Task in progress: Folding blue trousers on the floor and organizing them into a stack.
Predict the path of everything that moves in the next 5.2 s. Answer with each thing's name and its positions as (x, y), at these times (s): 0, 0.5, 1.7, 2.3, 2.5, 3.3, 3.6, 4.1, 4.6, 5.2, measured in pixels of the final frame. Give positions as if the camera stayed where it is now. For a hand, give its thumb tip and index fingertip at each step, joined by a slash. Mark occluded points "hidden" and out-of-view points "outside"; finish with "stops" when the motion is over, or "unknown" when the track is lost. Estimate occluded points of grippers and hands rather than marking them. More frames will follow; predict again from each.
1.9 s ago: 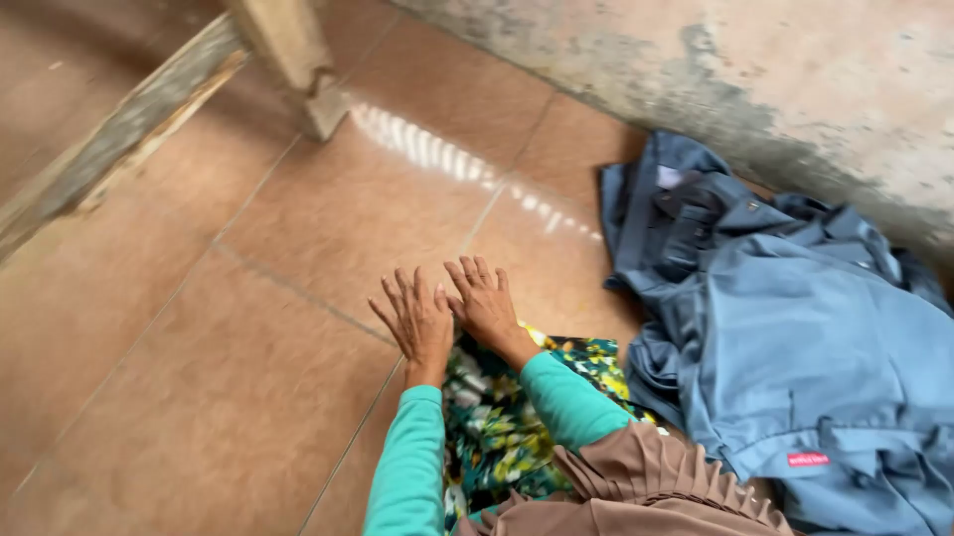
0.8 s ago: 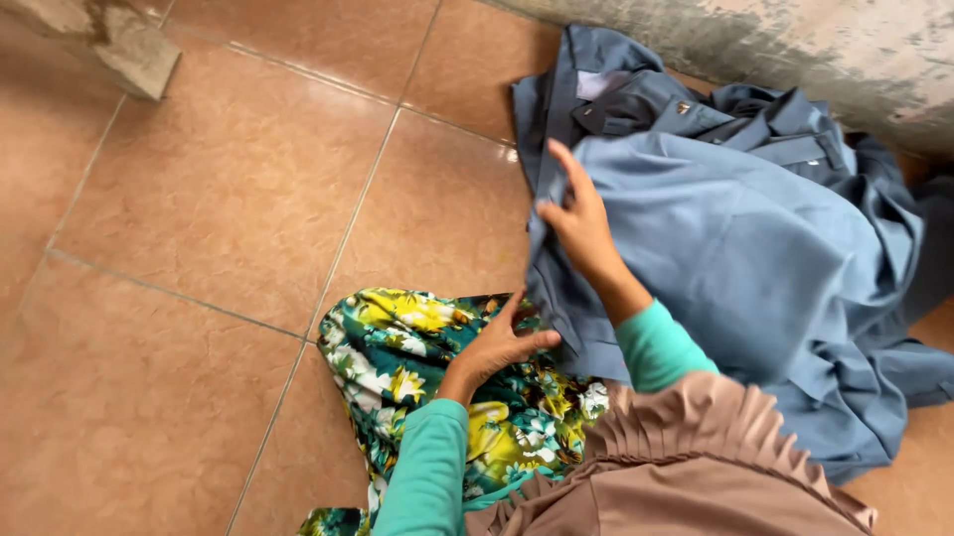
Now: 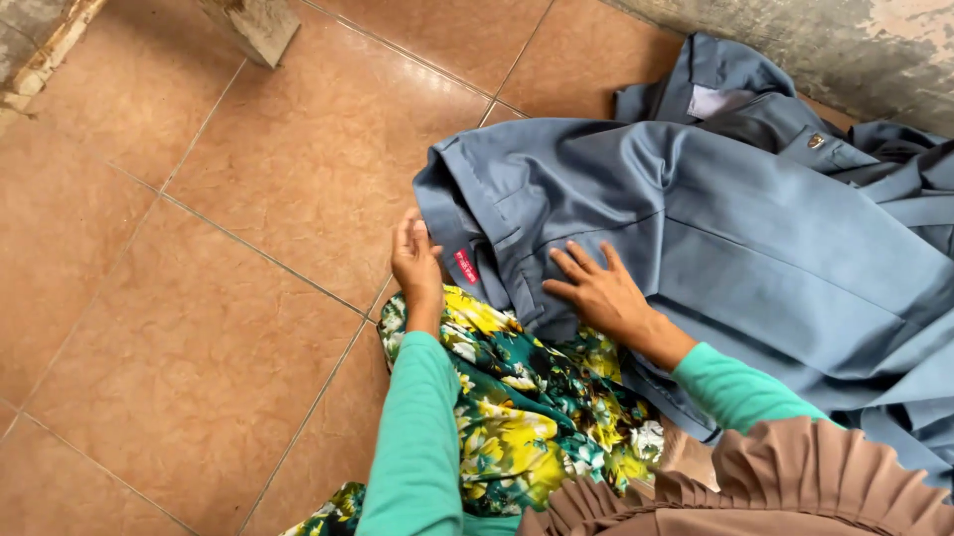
blue trousers: (715, 246) (677, 221) (502, 202) (348, 255) (314, 298) (214, 412) (214, 417) (156, 507) outside outside
left hand: (418, 223)/(410, 211) (464, 225)/(428, 232) (330, 293)/(312, 302) (240, 430)/(225, 446) (210, 495)/(192, 514) (212, 460)/(266, 444) (182, 503)/(212, 510) (218, 523)/outside (224, 465)/(253, 439) outside
right hand: (573, 298)/(545, 286) (523, 185)/(519, 160) (461, 270)/(420, 237) (334, 368)/(288, 343) (337, 408)/(280, 415) (309, 415)/(276, 422) (326, 433)/(298, 416) (342, 460)/(293, 446) (316, 480)/(269, 465) (245, 364)/(228, 364)

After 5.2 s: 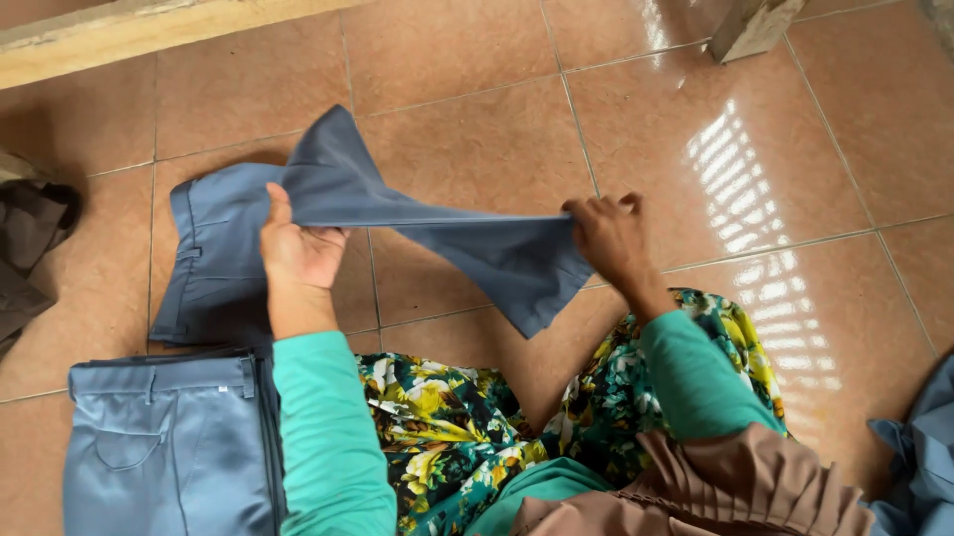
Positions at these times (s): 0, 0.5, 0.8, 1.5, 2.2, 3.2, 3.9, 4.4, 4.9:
blue trousers: (350, 216) (382, 248) (380, 255) (378, 255) (375, 253) (384, 254) (431, 253) (495, 246) (426, 262)
left hand: (269, 181)/(312, 171) (323, 278)/(357, 281) (417, 317)/(379, 320) (444, 299)/(454, 304) (376, 298)/(374, 307) (411, 300)/(414, 300) (470, 271)/(465, 259) (606, 274)/(595, 262) (423, 280)/(414, 288)
right hand: (576, 223)/(570, 212) (597, 285)/(580, 278) (588, 277)/(609, 251) (598, 259)/(603, 252) (577, 262)/(584, 240) (573, 267)/(604, 253) (639, 221)/(664, 190) (704, 202)/(701, 172) (511, 295)/(508, 259)

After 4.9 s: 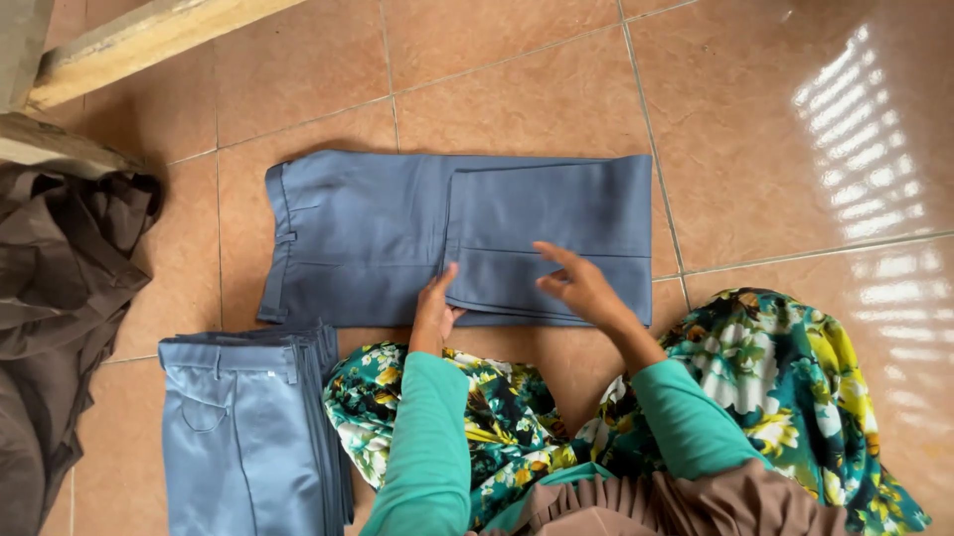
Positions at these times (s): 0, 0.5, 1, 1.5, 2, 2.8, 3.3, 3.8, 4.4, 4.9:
blue trousers: (459, 241) (449, 237) (449, 237) (449, 237) (447, 241) (542, 252) (537, 258) stops
left hand: (454, 261)/(450, 266) (465, 274)/(438, 247) (483, 260)/(454, 238) (503, 246)/(480, 221) (467, 295)/(456, 263) (598, 272)/(612, 273) (447, 271)/(434, 280) (480, 282)/(450, 252) (488, 279)/(471, 251) (487, 279)/(470, 251)
right hand: (541, 284)/(539, 243) (568, 251)/(571, 220) (617, 227)/(642, 198) (612, 196)/(629, 165) (616, 264)/(649, 228) (599, 239)/(617, 193) (568, 283)/(587, 250) (565, 275)/(568, 245) (550, 246)/(564, 213) (587, 226)/(607, 193)

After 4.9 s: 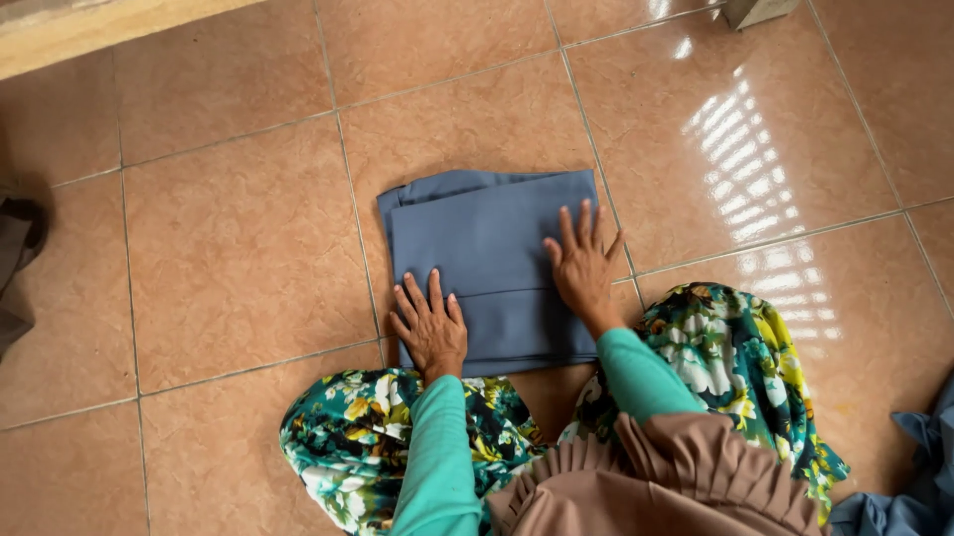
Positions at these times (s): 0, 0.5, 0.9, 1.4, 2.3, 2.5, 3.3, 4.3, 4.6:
blue trousers: (492, 271) (492, 271) (507, 280) (432, 332) (477, 272) (481, 270) stops
left hand: (451, 299)/(433, 272) (447, 314)/(393, 304) (456, 321)/(415, 324) (383, 346)/(380, 330) (425, 330)/(423, 312) (395, 344)/(384, 326) (406, 340)/(395, 330) (420, 331)/(410, 322) (523, 364)/(530, 369)
right hand: (546, 241)/(562, 209) (549, 267)/(555, 236) (520, 381)/(526, 302) (504, 392)/(493, 330) (577, 301)/(591, 260) (587, 299)/(589, 278) (584, 298)/(593, 293) (568, 268)/(580, 267) (578, 260)/(585, 257)

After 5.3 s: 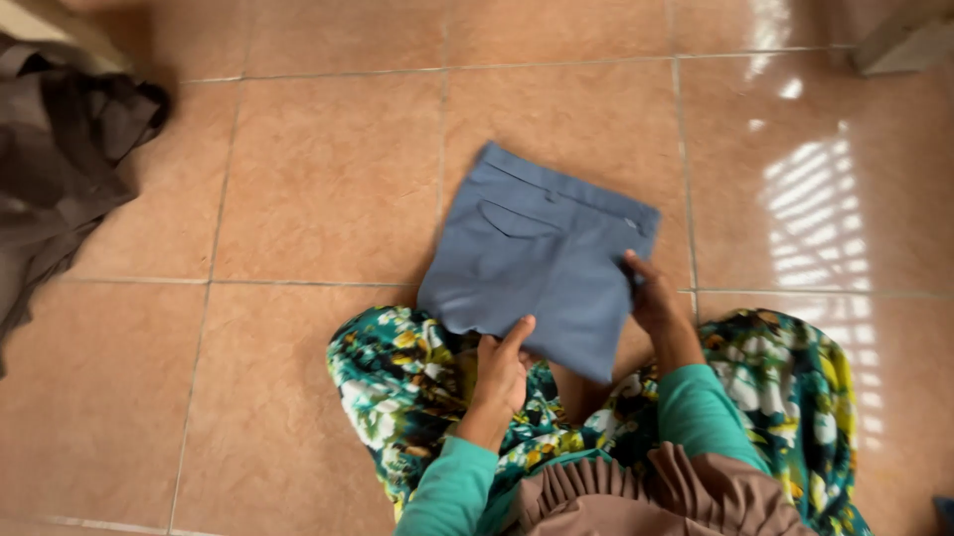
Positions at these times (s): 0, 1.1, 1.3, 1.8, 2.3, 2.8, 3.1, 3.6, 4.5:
blue trousers: (540, 261) (274, 355) (277, 356) (256, 351) (266, 325) stops
blue trousers: hidden hidden hidden hidden hidden outside outside outside (946, 417)
left hand: (532, 313)/(515, 320) (279, 447)/(263, 455) (280, 449)/(265, 456) (272, 415)/(224, 416) (325, 284)/(301, 273) (495, 234)/(478, 213) (652, 254)/(645, 226) (911, 508)/(941, 490) outside/(917, 374)
right hand: (625, 247)/(624, 247) (337, 294)/(358, 256) (341, 294)/(358, 257) (343, 289)/(338, 256) (376, 269)/(373, 232) (533, 249)/(546, 214) (692, 260)/(716, 235) outside (914, 315)/(922, 306)

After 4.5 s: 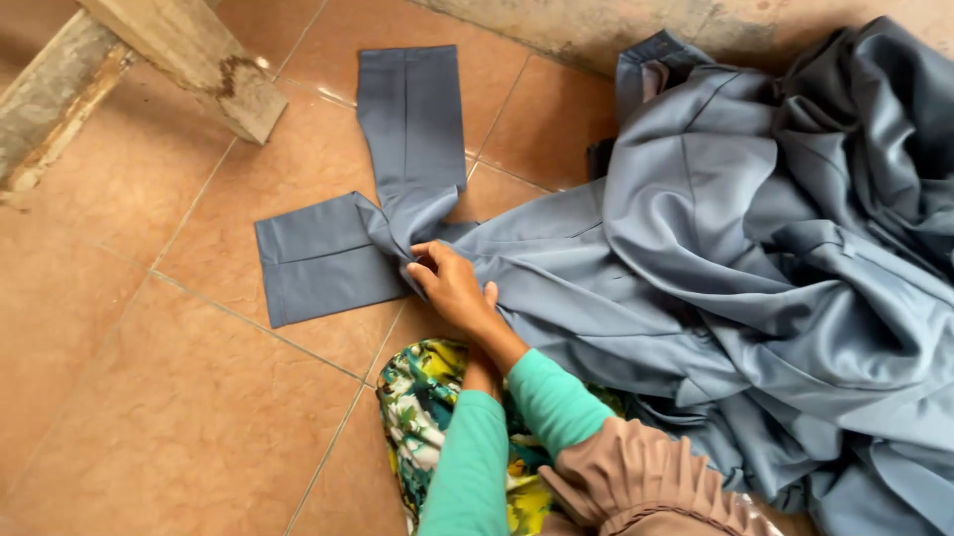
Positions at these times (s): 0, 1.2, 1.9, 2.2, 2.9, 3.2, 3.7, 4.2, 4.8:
blue trousers: (514, 268) (445, 272) (372, 239) (353, 232) (312, 299) (314, 298) (253, 362) (222, 390) (227, 405)
left hand: (504, 263)/(478, 264) (434, 268)/(441, 268) (340, 337)/(279, 317) (335, 320)/(321, 319) (220, 439)/(212, 461) (248, 436)/(289, 429) (124, 517)/(145, 520) outside outside
right hand: (410, 266)/(412, 251) (445, 229)/(438, 214) (476, 325)/(442, 265) (398, 247)/(408, 243) (263, 416)/(248, 413) (272, 446)/(256, 441) (296, 405)/(303, 404) (304, 385)/(312, 380) (307, 423)/(314, 424)

